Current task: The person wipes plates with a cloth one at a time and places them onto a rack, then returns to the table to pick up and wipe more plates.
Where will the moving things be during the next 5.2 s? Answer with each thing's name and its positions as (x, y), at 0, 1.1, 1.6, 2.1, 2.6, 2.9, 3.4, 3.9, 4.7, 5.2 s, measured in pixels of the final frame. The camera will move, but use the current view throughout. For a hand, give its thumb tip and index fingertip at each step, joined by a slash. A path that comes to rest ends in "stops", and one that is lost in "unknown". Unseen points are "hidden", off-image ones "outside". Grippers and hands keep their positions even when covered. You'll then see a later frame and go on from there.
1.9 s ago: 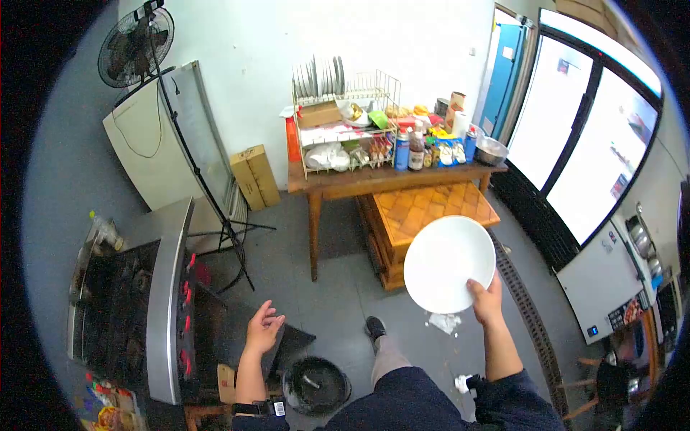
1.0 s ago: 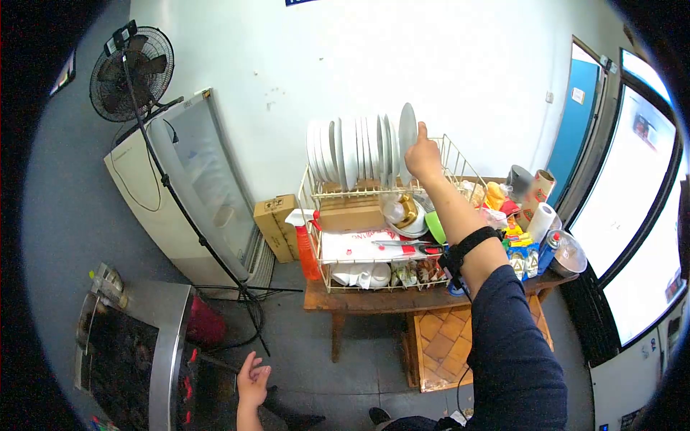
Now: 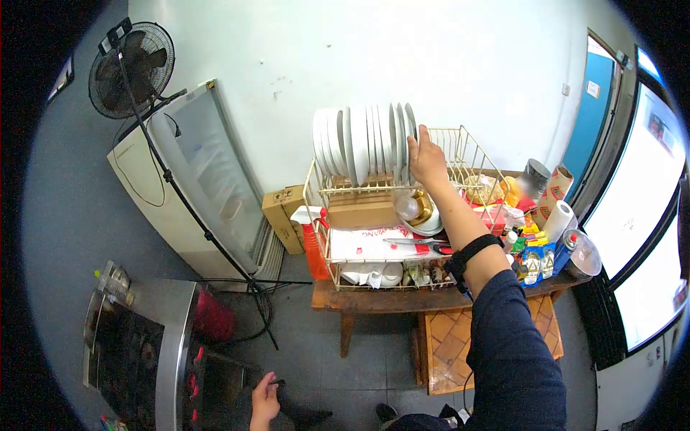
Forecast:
left hand: (273, 386)/(272, 374) outside outside unknown
right hand: (410, 139)/(424, 128) outside outside outside unknown

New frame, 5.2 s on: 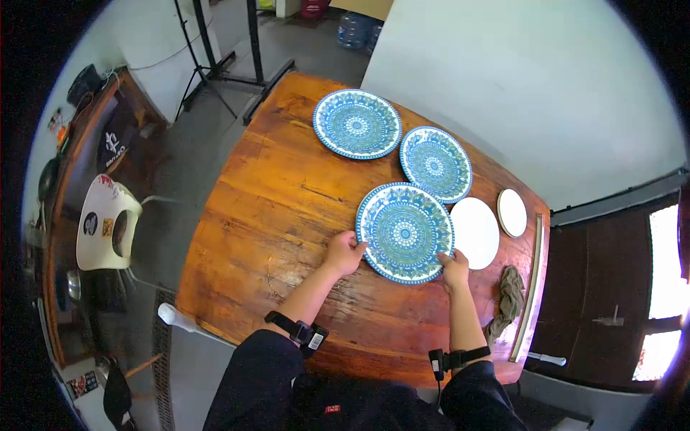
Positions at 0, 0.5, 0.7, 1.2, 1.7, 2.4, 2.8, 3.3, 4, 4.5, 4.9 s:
blue patterned plate: (404, 233) (338, 246) (301, 259) (291, 267) stops
small white plate with dark rim: (512, 212) (512, 212) (512, 212) (512, 212) (512, 212) (512, 212) (506, 211) (511, 212) (439, 217) (297, 247) (290, 253)
left hand: (365, 244)/(363, 243) (289, 278)/(287, 271) (259, 293)/(257, 285) (256, 302)/(255, 296) (255, 303)/(252, 295) (301, 326)/(272, 323) (359, 380)/(336, 378) (361, 403)/(342, 402) (301, 375)/(284, 368) (242, 370)/(223, 362) (248, 353)/(229, 342)
right hand: (440, 255)/(441, 249) (386, 265)/(391, 253) (348, 271)/(353, 260) (334, 276)/(338, 265) (333, 275)/(341, 260) (505, 261)/(508, 261) (512, 232)/(512, 236) (516, 230)/(513, 227) (477, 246)/(469, 243) (345, 271)/(340, 256) (339, 275)/(335, 259)

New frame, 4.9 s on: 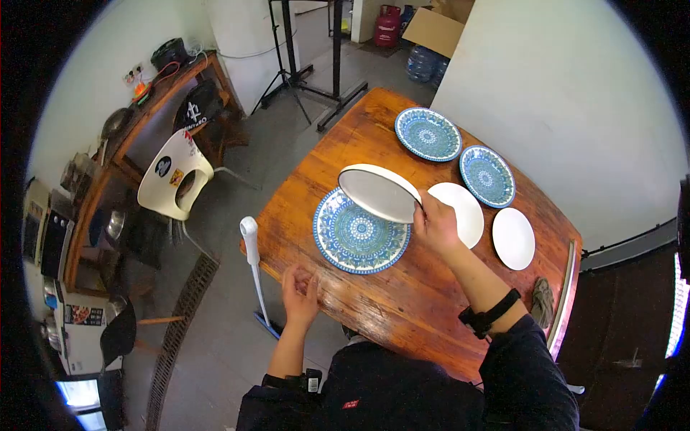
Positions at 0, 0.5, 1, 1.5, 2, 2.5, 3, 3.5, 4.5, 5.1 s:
small white plate with dark rim: (379, 194) (449, 316) (492, 333) (512, 336) (490, 344) (499, 351) (495, 337) (518, 351) (504, 345) (527, 337)
gray-brown cloth: (542, 303) (542, 303) (542, 316) (526, 343) (506, 352) (516, 355) (518, 373) (541, 341) (511, 366) (557, 318)
left hand: (313, 279)/(300, 264) (421, 301)/(433, 292) (491, 333)/(490, 323) (504, 343)/(505, 330) (475, 345)/(483, 331) (480, 349)/(488, 339) (481, 349)/(483, 335) (512, 363)/(511, 350) (505, 342)/(504, 336) (525, 367)/(528, 340)
right hand: (418, 207)/(419, 191) (481, 304)/(473, 302) (537, 324)/(548, 320) (505, 360)/(510, 347) (487, 357)/(493, 340) (497, 352)/(499, 338) (501, 378)/(497, 370) (537, 331)/(544, 320) (498, 375)/(513, 356) (558, 322)/(548, 307)

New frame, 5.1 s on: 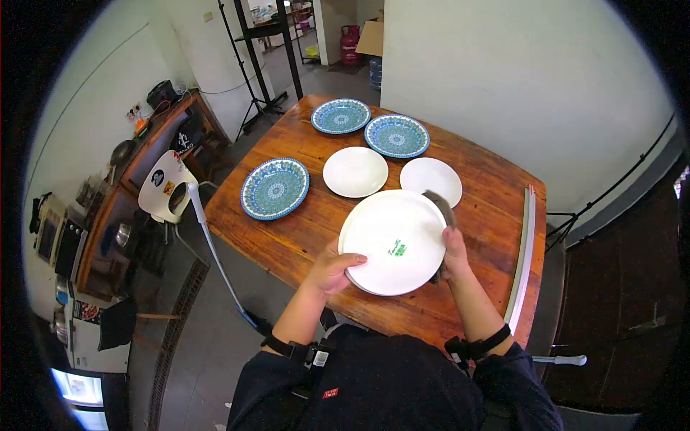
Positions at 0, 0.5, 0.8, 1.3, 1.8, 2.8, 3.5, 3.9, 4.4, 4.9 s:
small white plate with dark rim: (394, 242) (404, 240) (381, 252) (376, 245) (368, 233) (343, 219) (324, 319) (253, 401) outside outside
gray-brown cloth: (442, 221) (380, 239) (377, 214) (366, 269) (401, 259) (417, 262) (391, 324) hidden hidden hidden
left hand: (364, 258)/(370, 230) (387, 260)/(383, 231) (373, 258)/(373, 232) (342, 240)/(366, 240) (352, 256)/(354, 231) (329, 247)/(321, 219) (324, 354)/(321, 330) outside outside outside
right hand: (443, 226)/(435, 216) (383, 262)/(378, 244) (382, 239)/(380, 211) (367, 301)/(363, 288) (408, 270)/(410, 255) (413, 261)/(422, 239) (347, 310)/(341, 287) (252, 393)/(244, 384) outside outside

